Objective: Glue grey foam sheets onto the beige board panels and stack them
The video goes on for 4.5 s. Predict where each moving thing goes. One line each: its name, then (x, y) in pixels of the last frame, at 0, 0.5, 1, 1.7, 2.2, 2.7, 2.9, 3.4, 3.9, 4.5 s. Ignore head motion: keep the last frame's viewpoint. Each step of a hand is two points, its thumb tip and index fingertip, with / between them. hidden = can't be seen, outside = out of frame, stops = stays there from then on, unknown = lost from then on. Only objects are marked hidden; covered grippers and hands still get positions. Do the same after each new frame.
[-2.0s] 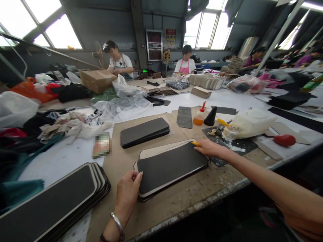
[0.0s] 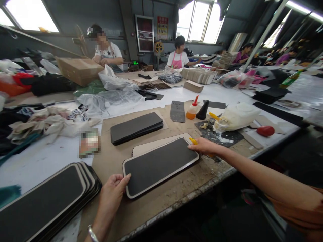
yellow-handled glue brush: (194, 142) (194, 144) (197, 142) (195, 145) (196, 145) (201, 135) (202, 133) (170, 136) (107, 158) (90, 169)
grey foam sheet: (161, 165) (160, 167) (160, 163) (158, 165) (160, 165) (158, 157) (153, 155) (91, 170) outside outside
beige board panel: (161, 166) (159, 168) (162, 164) (159, 166) (158, 167) (156, 158) (153, 155) (104, 164) outside outside
left hand: (132, 173)/(125, 181) (131, 175)/(124, 182) (131, 173)/(126, 180) (129, 172)/(126, 181) (131, 174)/(127, 175) (123, 168)/(122, 166) (117, 166)/(117, 165) (24, 204)/(44, 196) outside outside
right hand: (188, 147)/(194, 150) (188, 150)/(194, 151) (185, 147)/(195, 150) (187, 150)/(195, 152) (187, 151)/(197, 154) (191, 139)/(197, 142) (191, 136)/(197, 139) (152, 136)/(161, 138) (78, 163)/(97, 160) (65, 175)/(73, 176)

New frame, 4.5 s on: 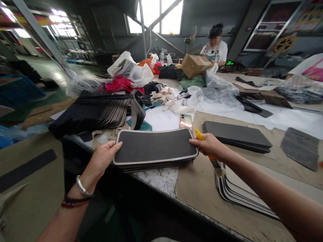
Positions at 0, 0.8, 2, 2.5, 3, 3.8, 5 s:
yellow-handled glue brush: (208, 149) (197, 141) (200, 165) (205, 166) (272, 195) outside outside
grey foam sheet: (155, 146) (154, 149) (159, 145) (180, 142) (178, 145) stops
beige board panel: (155, 147) (154, 150) (159, 146) (180, 142) (178, 146) stops
right hand: (189, 141)/(195, 145) (190, 143)/(195, 148) (196, 161)/(191, 157) (199, 163)/(195, 160) (256, 185)/(250, 184) outside/(316, 220) outside

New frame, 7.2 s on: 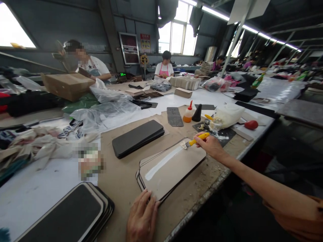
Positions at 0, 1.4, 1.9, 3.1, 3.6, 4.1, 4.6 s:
yellow-handled glue brush: (196, 141) (216, 150) (206, 154) (190, 144) (188, 154) (182, 175) (206, 145)
left hand: (154, 205)/(156, 197) (155, 207)/(155, 198) (155, 207)/(157, 201) (155, 206)/(157, 202) stops
right hand: (194, 138)/(195, 140) (214, 149)/(213, 150) (202, 158)/(199, 156) (188, 142)/(188, 144) (186, 153)/(185, 154) (178, 175)/(176, 175) (204, 144)/(203, 145)

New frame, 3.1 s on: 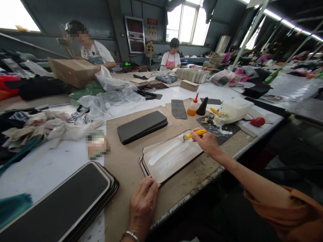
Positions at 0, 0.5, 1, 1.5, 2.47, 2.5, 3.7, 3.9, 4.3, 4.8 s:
yellow-handled glue brush: (193, 135) (190, 144) (183, 161) (209, 137) (216, 149) (214, 148) (199, 134) (172, 115) (147, 125) (144, 123)
left hand: (156, 187)/(159, 184) (156, 187)/(159, 184) (157, 188)/(160, 184) (157, 189)/(160, 185) (156, 191)/(159, 187) (155, 191)/(159, 187) (150, 192)/(155, 186) (146, 180)/(148, 176) (142, 169)/(145, 169) (140, 170)/(143, 171)
right hand: (191, 132)/(191, 135) (189, 142)/(188, 144) (180, 161)/(178, 161) (207, 136)/(206, 137) (213, 147)/(212, 147) (210, 147)/(208, 147) (197, 128)/(194, 134) (167, 117)/(167, 122) (145, 128)/(145, 129) (145, 124)/(144, 125)

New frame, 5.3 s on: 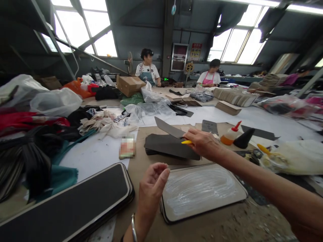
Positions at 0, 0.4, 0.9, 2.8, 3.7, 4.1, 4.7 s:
yellow-handled glue brush: (190, 142) (197, 147) (222, 132) (209, 135) outside (247, 182) (232, 176)
grey foam sheet: (179, 133) (181, 136) (203, 122) hidden outside (204, 198) (201, 189)
grey foam sheet: (174, 146) (175, 149) (175, 150) (178, 153) stops
left hand: (166, 170)/(164, 166) (188, 148)/(188, 145) (188, 144)/(186, 145) unknown
right hand: (187, 142)/(185, 142) (197, 142)/(196, 143) (219, 129)/(215, 127) (204, 139)/(207, 140) outside (238, 182)/(241, 186) (227, 177)/(229, 180)

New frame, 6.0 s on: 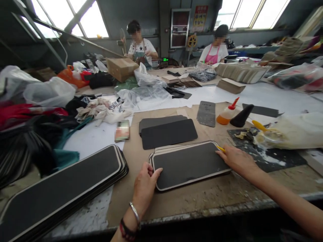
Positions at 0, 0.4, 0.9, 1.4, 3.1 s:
yellow-handled glue brush: (222, 150) (223, 149) (222, 153) (215, 155) (220, 158)
beige board panel: (191, 165) (191, 165) (173, 175) (171, 177) (178, 169)
grey foam sheet: (191, 164) (191, 164) (173, 175) (171, 176) (179, 169)
left hand: (160, 168)/(153, 172) (161, 164)/(156, 165) (147, 177)/(145, 174) (143, 178)/(144, 174) (144, 169)/(147, 171)
right hand: (218, 151)/(224, 154) (217, 150)/(224, 155) (216, 154)/(219, 157) (206, 161)/(215, 164) (209, 160)/(218, 166)

